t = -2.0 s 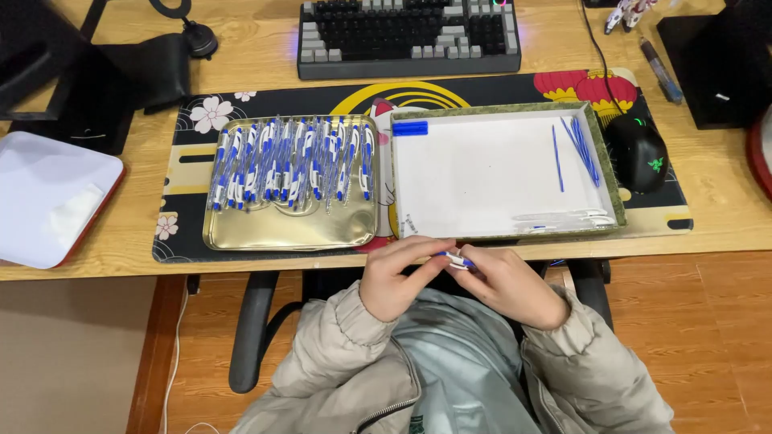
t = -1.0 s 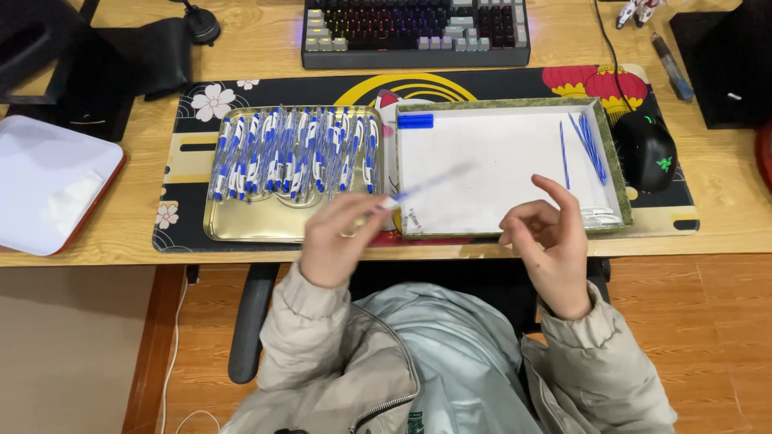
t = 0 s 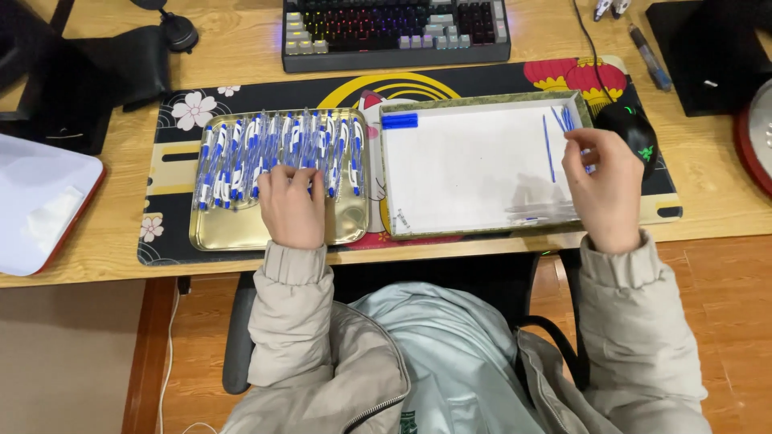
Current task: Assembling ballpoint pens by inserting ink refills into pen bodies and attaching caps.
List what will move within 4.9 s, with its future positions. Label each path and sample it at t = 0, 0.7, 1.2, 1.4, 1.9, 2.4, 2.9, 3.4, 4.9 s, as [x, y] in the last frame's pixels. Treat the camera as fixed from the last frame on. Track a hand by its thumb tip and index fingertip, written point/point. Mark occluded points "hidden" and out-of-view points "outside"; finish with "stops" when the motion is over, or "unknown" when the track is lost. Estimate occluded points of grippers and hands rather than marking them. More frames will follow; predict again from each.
clear pen barrel with white clip: hidden [544, 209] [527, 198] [478, 199] [352, 158] [358, 161] [362, 162] [346, 154] [427, 248]
left hand: [318, 173]/[314, 170] [350, 186]/[349, 182] [357, 190]/[357, 184] [416, 226]/[414, 200] [341, 191]/[338, 175] [345, 191]/[342, 174] [349, 193]/[347, 177] [340, 195]/[336, 177] [443, 253]/[450, 233]
right hand: [573, 143]/[568, 135] [524, 210]/[524, 205] [523, 205]/[520, 202] [478, 211]/[470, 196] [421, 218]/[406, 215] [427, 207]/[413, 206] [407, 221]/[404, 221] [402, 211]/[400, 209] [477, 232]/[468, 228]

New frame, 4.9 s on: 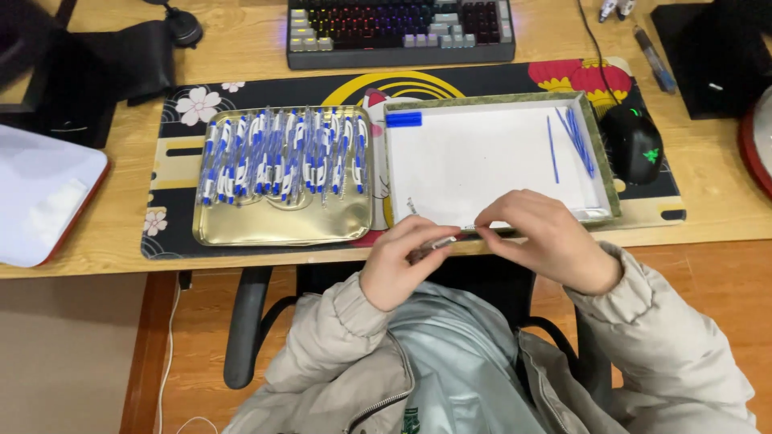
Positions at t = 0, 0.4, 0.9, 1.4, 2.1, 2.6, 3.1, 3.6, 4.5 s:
clear pen barrel with white clip: [432, 246] [427, 248] [427, 247] [428, 247] [426, 240] [412, 238] [419, 243] stops
blue ink refill: [552, 149] [552, 149] [552, 149] [550, 142] [537, 150] [480, 215] [477, 234] [478, 232] hidden
left hand: [448, 251]/[456, 231] [450, 245]/[454, 230] [450, 244]/[452, 227] [450, 243]/[454, 228] [446, 241]/[442, 227] [436, 230]/[435, 230] [441, 239]/[440, 233] stops
right hand: [483, 231]/[474, 226] [471, 241]/[465, 236] [485, 207]/[481, 188] [548, 168]/[551, 158] [551, 172]/[553, 159] [519, 218]/[508, 217] [524, 231]/[506, 230] [529, 229]/[512, 230] [414, 130]/[414, 123]

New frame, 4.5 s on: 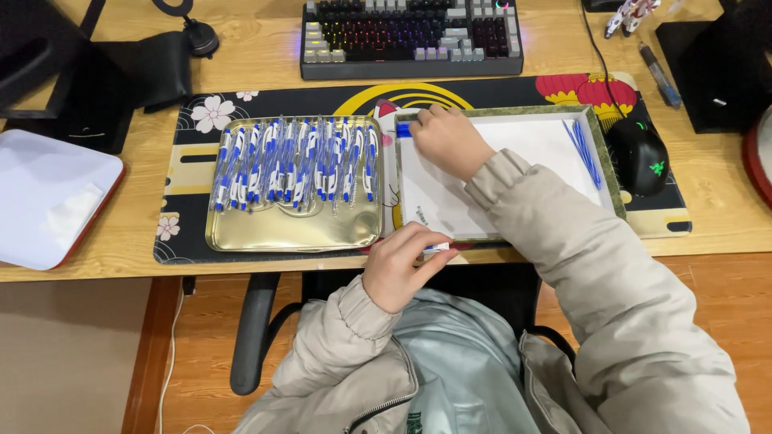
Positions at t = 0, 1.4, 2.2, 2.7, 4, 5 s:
clear pen barrel with white clip: [432, 250] [413, 252] [445, 276] [445, 271] [445, 266] [432, 253]
blue push-button pen cap: [408, 133] [466, 184] [498, 275] [483, 266] hidden [437, 244]
left hand: [452, 250]/[452, 243] [439, 245]/[445, 237] [470, 279]/[477, 273] [466, 276]/[472, 265] [464, 269]/[469, 259] [440, 251]/[441, 241]
right hand: [422, 139]/[422, 133] [474, 204]/[457, 170] [480, 284]/[472, 280] [486, 272]/[487, 257] [470, 276]/[464, 269] [481, 260]/[466, 253]

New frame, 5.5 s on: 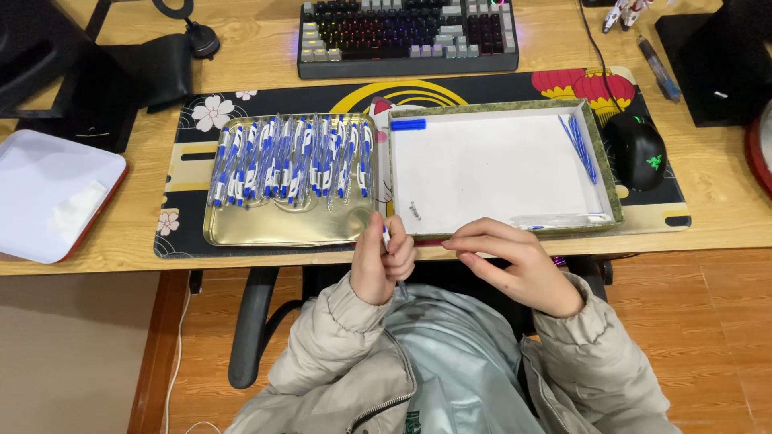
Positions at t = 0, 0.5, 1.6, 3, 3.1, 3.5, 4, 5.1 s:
clear pen barrel with white clip: [393, 259] [390, 260] [204, 172] hidden hidden hidden hidden hidden
blue push-button pen cap: [384, 229] [376, 230] [187, 202] hidden hidden hidden hidden hidden
left hand: [373, 210]/[392, 250] [369, 211]/[385, 245] [200, 185]/[188, 187] [254, 134]/[249, 120] [253, 134]/[246, 124] [253, 133]/[248, 129] [243, 126]/[248, 128] [313, 150]/[322, 148]
right hand: [463, 253]/[444, 247] [458, 257]/[438, 248] [447, 264]/[426, 245] [444, 264]/[423, 252] [449, 259]/[431, 247] [464, 221]/[460, 210] [487, 216]/[484, 210] [536, 215]/[534, 214]

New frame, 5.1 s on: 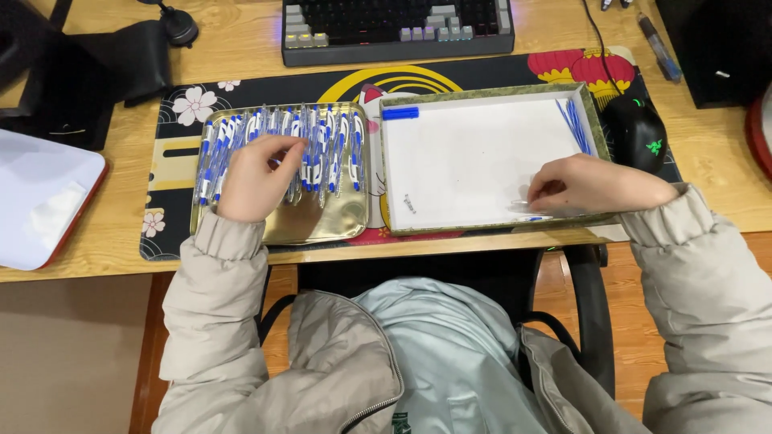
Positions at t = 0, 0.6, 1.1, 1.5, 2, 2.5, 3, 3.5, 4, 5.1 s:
clear pen barrel with white clip: [531, 205] [446, 175] [346, 150] [343, 165] [356, 159] [360, 156] [377, 157] [324, 176] [357, 206] [323, 202]
small metal spring: [409, 205] [409, 205] [409, 205] [409, 205] [407, 208] [405, 211] [411, 202] [393, 191] [388, 198] hidden
left hand: [299, 146]/[308, 142] [404, 203]/[412, 179] [345, 189]/[358, 176] [341, 189]/[350, 179] [354, 192]/[365, 183] [355, 192]/[366, 184] [351, 190]/[361, 180] [361, 197]/[357, 194] [390, 208]/[391, 197] [360, 192]/[361, 189]
right hand: [533, 207]/[532, 206] [468, 171]/[461, 158] [428, 161]/[412, 131] [437, 157]/[424, 128] [407, 225]/[400, 212] [408, 218]/[407, 208] [420, 207]/[413, 204] [407, 202]/[390, 188] [399, 208]/[380, 186] [399, 214]/[393, 213]

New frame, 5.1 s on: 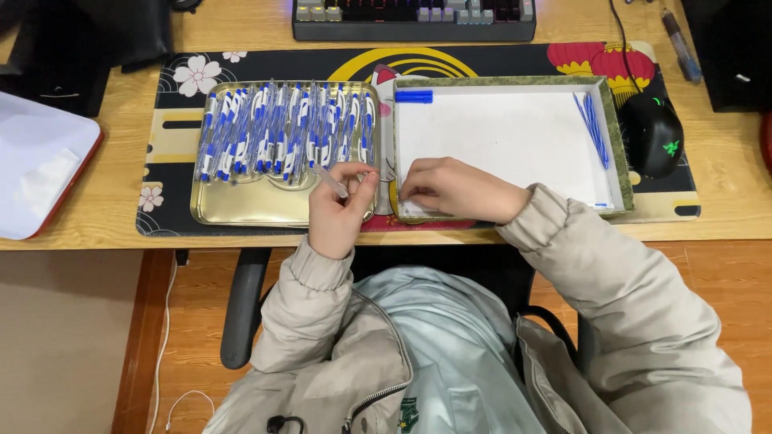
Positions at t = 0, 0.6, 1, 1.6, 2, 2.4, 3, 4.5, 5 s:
clear pen barrel with white clip: [334, 183] [343, 189] [366, 209] [378, 236] [377, 221] [421, 214] [424, 255] [408, 227] [410, 225]
small metal spring: hidden hidden [411, 201] [421, 198] [474, 177] [531, 232] [485, 259] hidden hidden
left hand: [374, 176]/[375, 172] [381, 180]/[383, 175] [408, 198]/[410, 189] [414, 203]/[412, 182] [396, 212]/[403, 218] [405, 220]/[409, 219] [434, 259]/[431, 245] [426, 229]/[429, 214] [427, 229]/[430, 215]
right hand: [411, 200]/[404, 200] [426, 186]/[410, 182] [412, 203]/[403, 201] [430, 201]/[421, 190] [481, 183]/[476, 174] [529, 237]/[525, 227] [487, 258]/[482, 255] [569, 208]/[567, 210] [633, 123]/[638, 106]

